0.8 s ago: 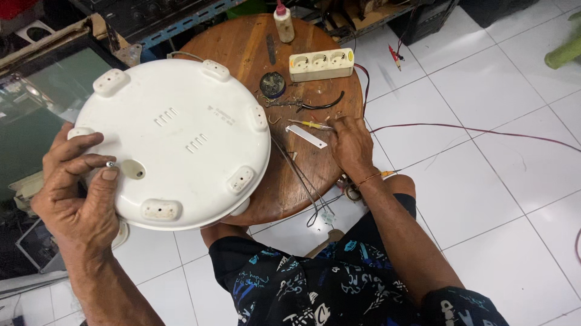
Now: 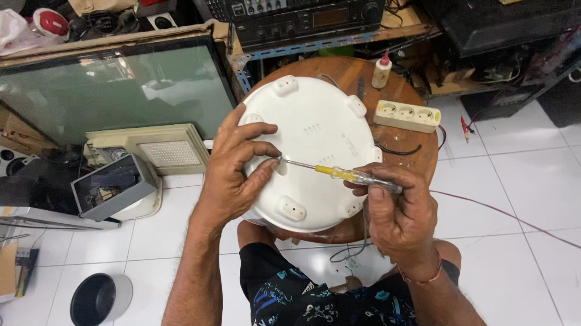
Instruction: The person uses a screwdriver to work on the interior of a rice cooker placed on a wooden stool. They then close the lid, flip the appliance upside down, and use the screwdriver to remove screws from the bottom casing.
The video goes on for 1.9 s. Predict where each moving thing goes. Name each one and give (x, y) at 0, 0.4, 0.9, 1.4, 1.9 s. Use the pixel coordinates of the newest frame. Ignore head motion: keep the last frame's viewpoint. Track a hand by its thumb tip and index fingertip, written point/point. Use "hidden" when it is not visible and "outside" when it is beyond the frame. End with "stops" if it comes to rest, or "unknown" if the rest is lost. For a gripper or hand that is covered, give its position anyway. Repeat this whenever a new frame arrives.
small silver screw: (279, 158) (282, 161) (286, 163) (292, 166) (303, 164)
left hand: (276, 164)/(277, 160) (278, 167)/(280, 161) (284, 167)/(284, 162) (287, 170)/(291, 165) (301, 177)/(301, 159)
right hand: (379, 193)/(380, 175) (374, 191)/(377, 177) (382, 192)/(384, 176) (388, 180)/(382, 173) (386, 188)/(380, 183)

